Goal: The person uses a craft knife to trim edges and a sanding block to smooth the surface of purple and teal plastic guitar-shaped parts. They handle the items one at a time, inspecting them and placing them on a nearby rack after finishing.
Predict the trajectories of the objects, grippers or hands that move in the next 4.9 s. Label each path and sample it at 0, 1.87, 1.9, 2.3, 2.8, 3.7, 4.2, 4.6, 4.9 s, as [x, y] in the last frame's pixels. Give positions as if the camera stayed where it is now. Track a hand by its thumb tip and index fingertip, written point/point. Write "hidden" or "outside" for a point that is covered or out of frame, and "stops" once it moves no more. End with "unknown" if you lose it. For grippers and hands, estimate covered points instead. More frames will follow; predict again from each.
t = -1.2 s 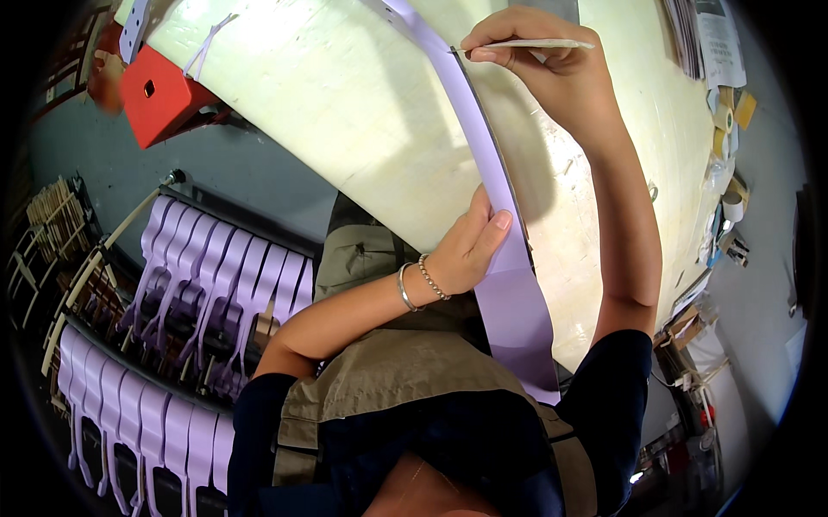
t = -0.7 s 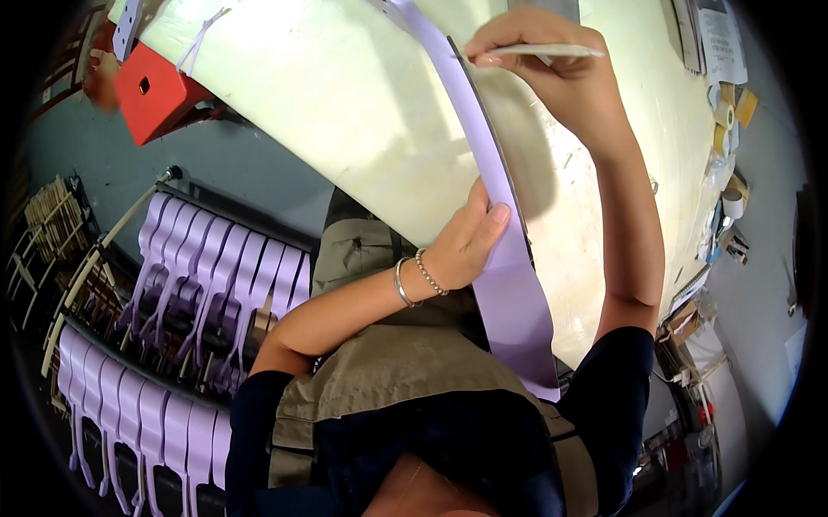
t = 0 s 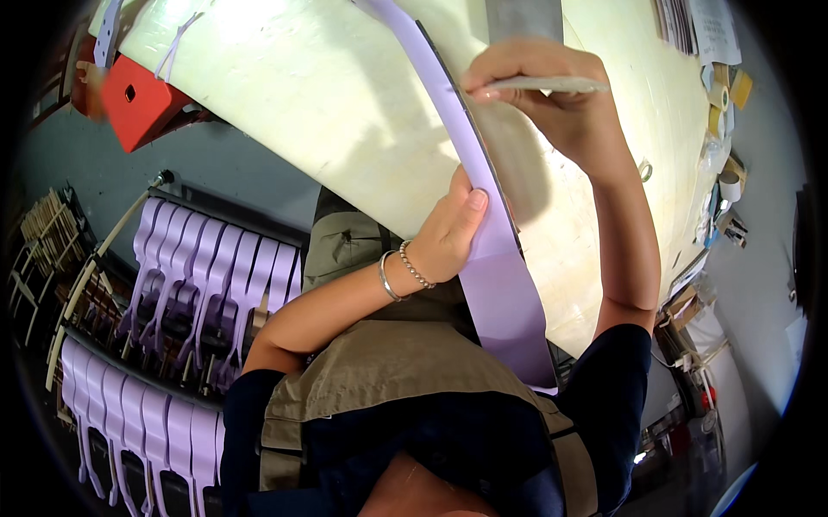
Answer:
craft knife with white handle: [537, 84] [602, 108] stops
grey and blue sanding block: [524, 19] [551, 145] [559, 174] [556, 244] [549, 229] [551, 245] [545, 237] [530, 194] [520, 171]
left hand: [479, 191]/[480, 142] [500, 182]/[488, 156] [505, 191]/[489, 155] [458, 154]/[484, 147] [461, 156]/[485, 151] [466, 161]/[490, 150] [467, 159]/[488, 155] [468, 164]/[489, 150] [472, 165]/[498, 167]
right hand: [482, 96]/[479, 84] [535, 140]/[548, 82] [546, 185]/[555, 121] [532, 250]/[548, 208] [530, 231]/[553, 192] [530, 249]/[550, 206] [523, 233]/[546, 192] [510, 178]/[529, 137] [504, 139]/[521, 107]

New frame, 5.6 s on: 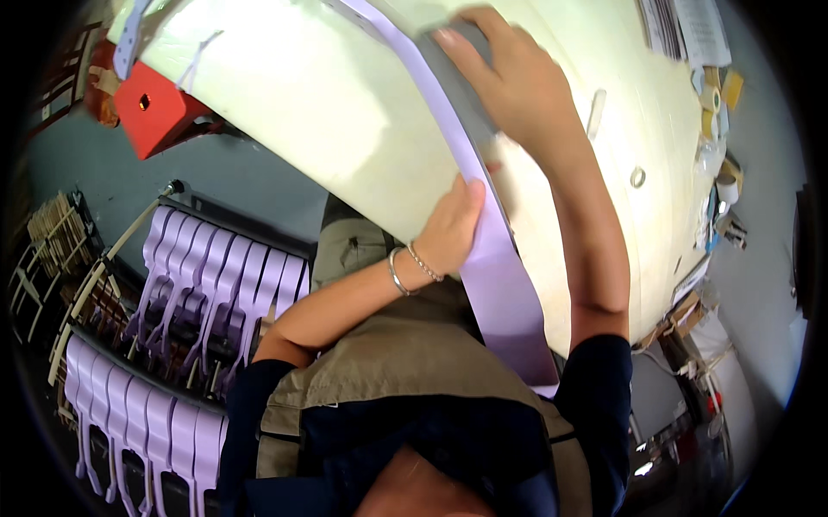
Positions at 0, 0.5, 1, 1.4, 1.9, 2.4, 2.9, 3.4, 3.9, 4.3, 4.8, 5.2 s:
purple ukulele: [489, 248] [479, 249] [502, 245] [583, 104] [392, 89] [471, 142] [468, 140] [484, 141] [486, 139] [489, 138] [499, 146] [477, 138]
craft knife with white handle: [595, 116] [595, 116] [595, 116] [595, 116] [595, 116] [595, 116] [595, 116] [595, 116] [595, 116] [584, 106] [583, 150] [558, 145]
grey and blue sanding block: [459, 80] [525, 226] [612, 112] [689, 252] [557, 245] [537, 243] [533, 239] [509, 158] [538, 195] [600, 185] stops
left hand: [471, 182]/[490, 170] [458, 170]/[484, 167] [537, 196]/[510, 136] [662, 230]/[720, 211] [479, 143]/[490, 149] [488, 156]/[522, 81] [492, 61]/[465, 6] [523, 96]/[481, 19] [519, 103]/[472, 20] [529, 106]/[472, 17] [551, 149]/[492, 20] [472, 127]/[458, 10]
right hand: [444, 44]/[466, 28] [514, 225]/[527, 187] [649, 79]/[631, 49] [722, 257]/[727, 217] [569, 239]/[575, 210] [532, 250]/[546, 222] [523, 243]/[542, 214] [493, 149]/[520, 114] [537, 179]/[551, 147] [580, 108]/[593, 115] [526, 142]/[527, 131] [515, 141]/[515, 126]

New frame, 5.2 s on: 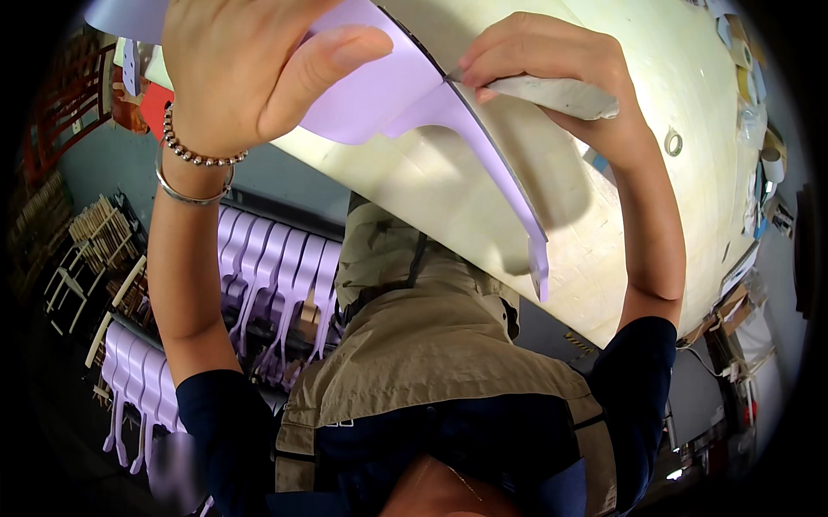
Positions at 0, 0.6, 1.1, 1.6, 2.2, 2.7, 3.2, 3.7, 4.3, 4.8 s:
purple ukulele: [408, 93] [412, 93] [406, 90] [397, 87] [390, 85] [376, 54] [485, 79] [428, 379] [346, 474] [356, 478]
craft knife with white handle: [537, 92] [536, 86] [550, 126] [564, 179] [594, 191] [602, 102] stops
left hand: [354, 79]/outside [378, 87]/outside [414, 109]/outside [302, 85]/outside [375, 30]/outside [449, 85]/[458, 78] [533, 299]/[568, 258] [381, 446]/[369, 436] [383, 102]/[354, 81] [309, 19]/[278, 33]
right hand: [493, 97]/[485, 78] [494, 88]/[483, 76] [513, 123]/[499, 106] [540, 168]/[520, 150] [566, 186]/[558, 175] [496, 226]/[519, 191] [419, 304]/[490, 262] [389, 483]/[380, 479] outside outside

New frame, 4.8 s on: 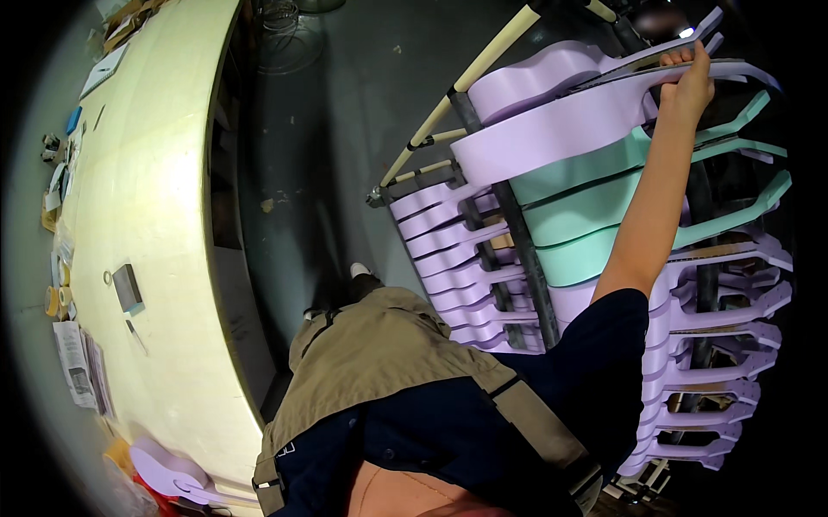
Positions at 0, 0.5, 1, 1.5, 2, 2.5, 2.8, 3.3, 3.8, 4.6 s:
teal ukulele: [615, 155] [615, 155] [615, 155] [621, 141] [346, 199] [238, 278] [213, 278] [192, 250] [137, 371] [131, 392]
left hand: [257, 417]/[280, 426] [245, 405]/[274, 408] [198, 364]/[200, 355] [214, 328]/[217, 313] [302, 229]/[290, 161] [156, 358]/[158, 340] [148, 355]/[143, 339] [114, 367]/[112, 354] [90, 434]/[90, 434] [115, 445]/[114, 463]
right hand: [692, 41]/[692, 50] [669, 40]/[674, 47] [705, 86]/[745, 115] [722, 98]/[727, 83] [138, 192]/[94, 63] [316, 163]/[323, 158] unknown

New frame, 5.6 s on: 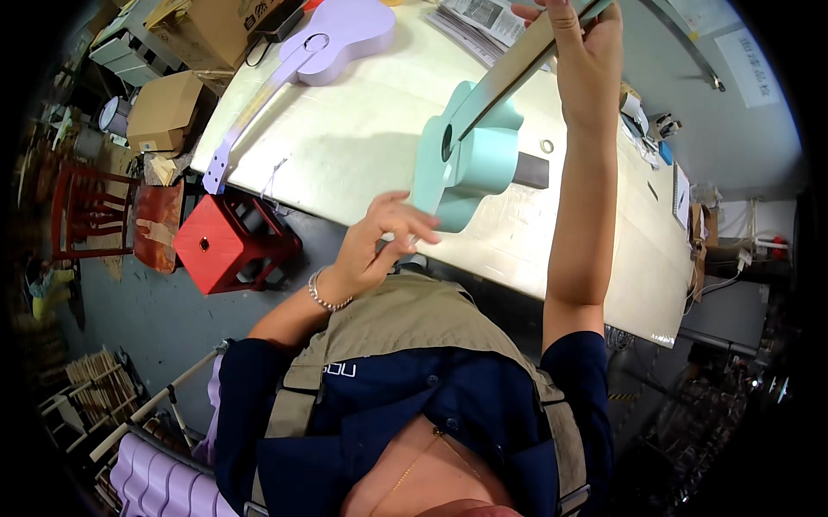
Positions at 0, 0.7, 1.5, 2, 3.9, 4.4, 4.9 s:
teal ukulele: [489, 119] [525, 158] [472, 196] [458, 228] stops
craft knife with white handle: [491, 143] [491, 143] [491, 143] [491, 143] [488, 181] [494, 185] [501, 190]
strip of teal-painted masking tape: hidden [177, 99] [262, 240] [271, 188] stops
left hand: [414, 239]/[404, 240] [66, 199]/[65, 200] [274, 173]/[271, 173] [355, 175]/[351, 176] [427, 190]/[439, 186] stops
right hand: outside [650, 101]/[594, 41] [457, 158]/[457, 118] [429, 197]/[420, 181] [477, 195]/[470, 190] [485, 202]/[476, 196] [494, 212]/[484, 201]

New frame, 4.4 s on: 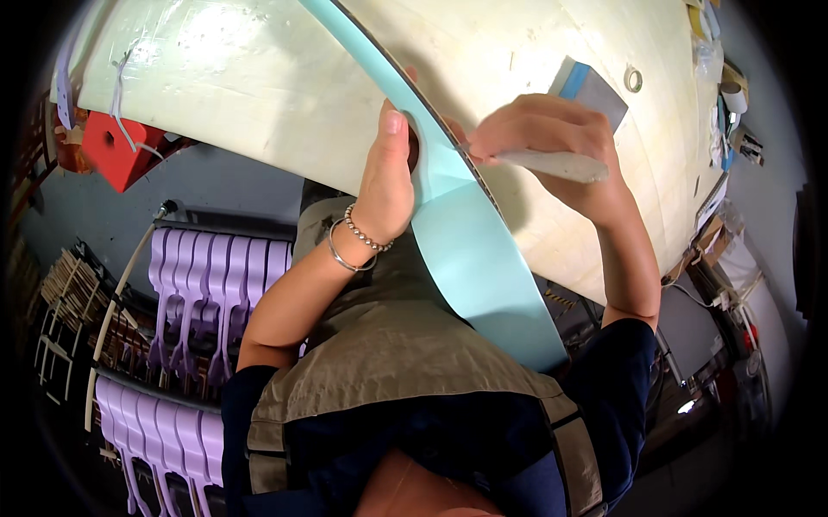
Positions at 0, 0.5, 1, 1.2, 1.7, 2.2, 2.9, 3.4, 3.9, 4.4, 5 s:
teal ukulele: [445, 185] [444, 184] [444, 187] [446, 186] [441, 184] [441, 186] [455, 184] [456, 185] [451, 179] outside [316, 77]
craft knife with white handle: [541, 163] [550, 189] [578, 82] outside stops
grey and blue sanding block: [593, 93] [593, 93] [593, 93] [593, 93] [536, 174] [513, 173] [455, 88] [401, 15] outside [621, 90] [621, 90]
left hand: [392, 107]/[415, 74] [388, 101]/[417, 78] [441, 129]/[412, 75] [473, 171]/[409, 70] [419, 108]/[408, 77] [401, 101]/[411, 75] [414, 107]/[428, 72] [415, 104]/[428, 77] [455, 117]/[420, 74] [722, 122]/[771, 119] [420, 105]/[427, 114]
right hand: [503, 161]/[491, 151] [512, 189]/[503, 170] [528, 95]/[529, 79] [548, 83]/[571, 36] [524, 165]/[517, 105] [495, 150]/[501, 113] [420, 14]/[430, 11] outside outside [576, 314]/[599, 321] [534, 48]/[528, 59]

